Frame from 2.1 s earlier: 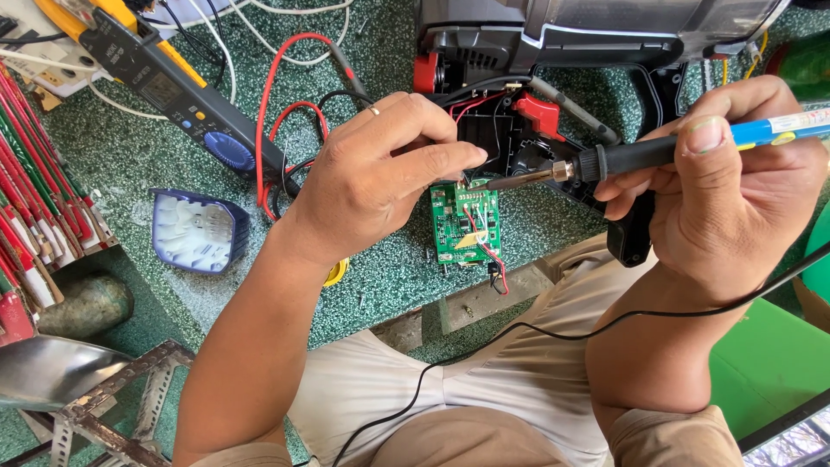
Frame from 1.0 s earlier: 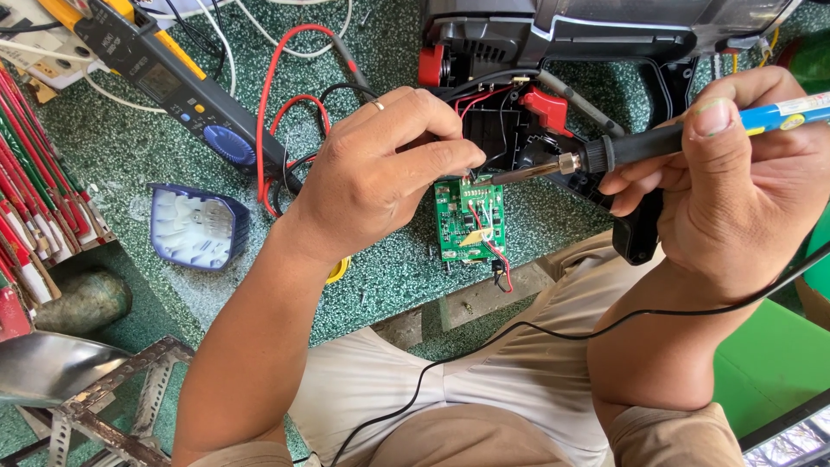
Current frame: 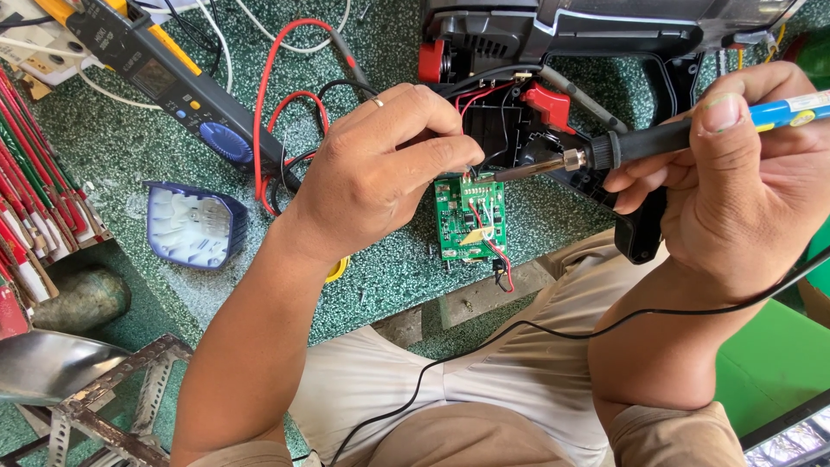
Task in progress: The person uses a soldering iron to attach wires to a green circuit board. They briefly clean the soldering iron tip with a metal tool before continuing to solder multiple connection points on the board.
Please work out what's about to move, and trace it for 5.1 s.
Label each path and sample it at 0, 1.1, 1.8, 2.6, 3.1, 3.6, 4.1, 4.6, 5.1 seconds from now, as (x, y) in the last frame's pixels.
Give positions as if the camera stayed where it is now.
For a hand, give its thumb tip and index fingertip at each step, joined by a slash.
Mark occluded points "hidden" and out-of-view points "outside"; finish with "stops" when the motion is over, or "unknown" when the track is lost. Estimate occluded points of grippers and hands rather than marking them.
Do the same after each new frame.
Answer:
left hand: (454, 131)/(469, 152) (452, 126)/(500, 140) (454, 128)/(496, 157) (455, 130)/(493, 156) stops

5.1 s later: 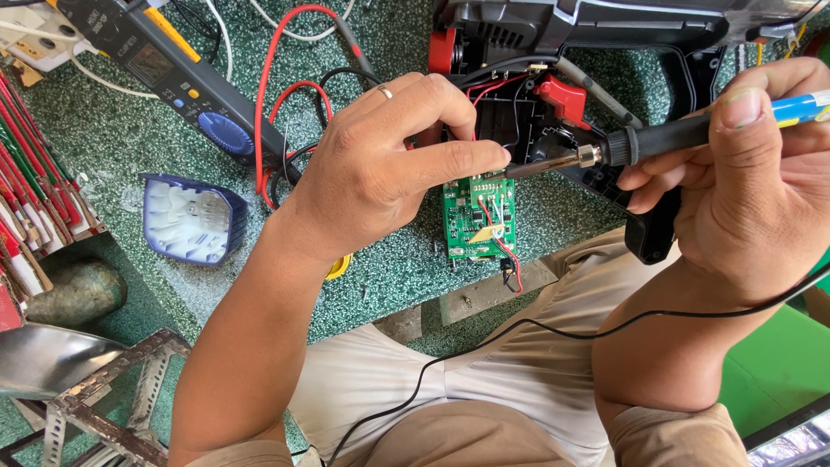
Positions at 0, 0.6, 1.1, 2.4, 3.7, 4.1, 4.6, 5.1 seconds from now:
blue and black soldering iron: (665, 137) (666, 138) (663, 139) (665, 139) (666, 138) (666, 140) (681, 142) (726, 141)
right hand: (744, 90)/(730, 114) (750, 91)/(728, 113) (750, 93)/(727, 114) (740, 96)/(729, 117) (744, 94)/(730, 115) (743, 96)/(729, 117) (763, 97)/(735, 122) (818, 102)/(771, 114)

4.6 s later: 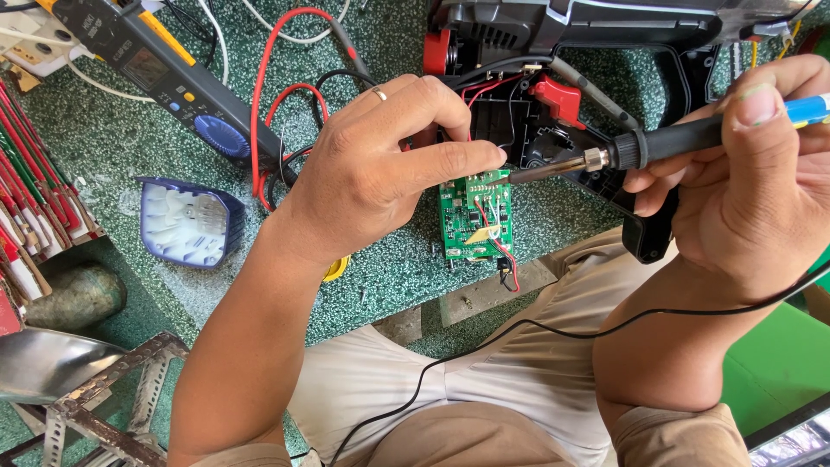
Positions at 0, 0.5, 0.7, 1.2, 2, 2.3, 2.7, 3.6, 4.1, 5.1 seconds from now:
blue and black soldering iron: (677, 140) (721, 139) (734, 135) (756, 126) outside (818, 155) (650, 152) (640, 132) (632, 120) (662, 107)
left hand: (457, 127)/(497, 154) (455, 126)/(497, 151) (451, 125)/(496, 153) (450, 124)/(497, 154) (442, 120)/(499, 142) (482, 193)/(445, 163) (474, 212)/(456, 163) (469, 207)/(463, 142) (477, 209)/(466, 136) (483, 205)/(453, 146)
right hand: (757, 94)/(731, 120) (813, 99)/(766, 112) (824, 103)/(778, 107) outside/(790, 102) outside/(818, 95) (609, 235)/(628, 228) (532, 209)/(562, 226) (518, 199)/(549, 216) (516, 186)/(542, 203) (518, 191)/(569, 196)

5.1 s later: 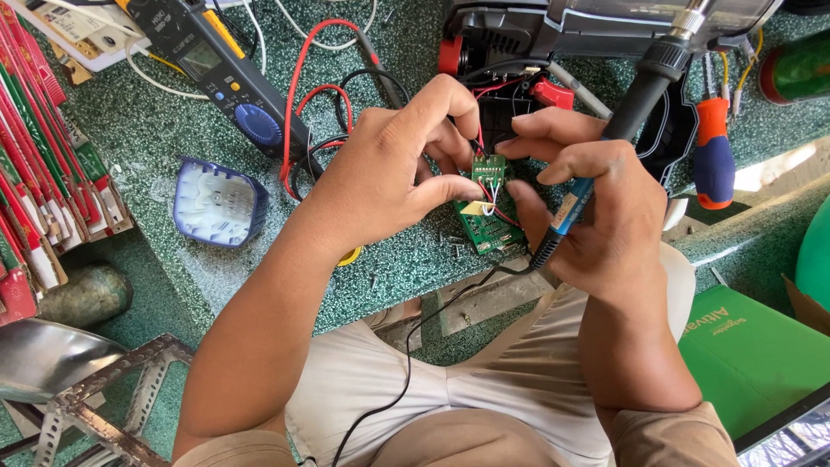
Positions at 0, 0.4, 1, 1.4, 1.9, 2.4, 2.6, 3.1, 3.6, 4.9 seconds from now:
blue and black soldering iron: (637, 104) (656, 110) (709, 118) (659, 138) (766, 125) (829, 124) outside outside hidden outside
large green circuit board: (488, 219) (491, 216) (488, 214) (481, 239) stops
small green circuit board with wires: (488, 170) (492, 172) (492, 170) (491, 173) (491, 173) (497, 171) (513, 166) (515, 165) (501, 166) (511, 161)
left hand: (486, 197)/(460, 141) (479, 191)/(457, 126) (476, 246)/(459, 184) (467, 269)/(438, 210) (464, 121)/(481, 107) (483, 140)/(506, 127) (504, 152)/(511, 109) (500, 149)/(508, 121) (488, 146)/(499, 136) (496, 150)/(482, 141)
right hand: (517, 180)/(561, 181) (515, 178)/(577, 180) (561, 186)/(617, 191) (539, 194)/(575, 215) (636, 185)/(676, 193) (683, 188)/(721, 198) (690, 188)/(732, 193) (704, 180)/(734, 182) outside/(761, 255) outside/(783, 212)

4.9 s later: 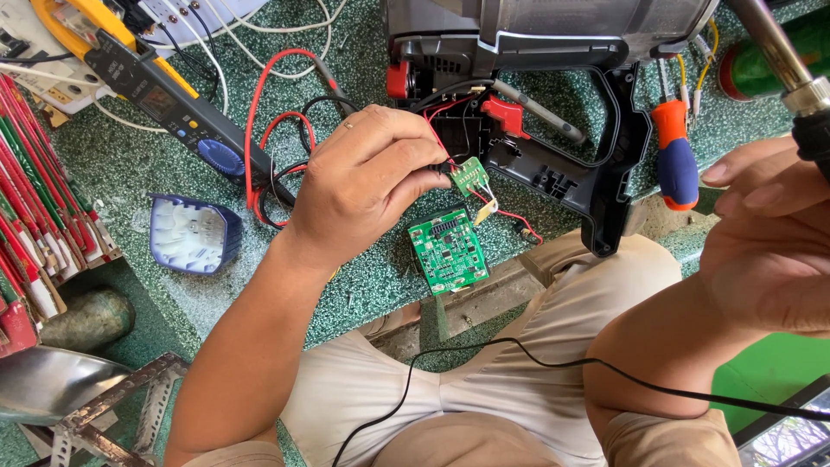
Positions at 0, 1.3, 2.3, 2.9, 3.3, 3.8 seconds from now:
blue and black soldering iron: (817, 136) (806, 154) (768, 151) (661, 168) (627, 166) (621, 166)
small green circuit board with wires: (468, 176) (475, 178) (456, 182) stops
left hand: (455, 166)/(438, 158) (441, 131)/(466, 163) (458, 208)/(416, 101) (446, 202)/(420, 76) stops
right hand: outside/(752, 209) outside/(807, 130) outside/(783, 133) (728, 154)/(686, 151) (670, 140)/(646, 147) (661, 140)/(640, 147)

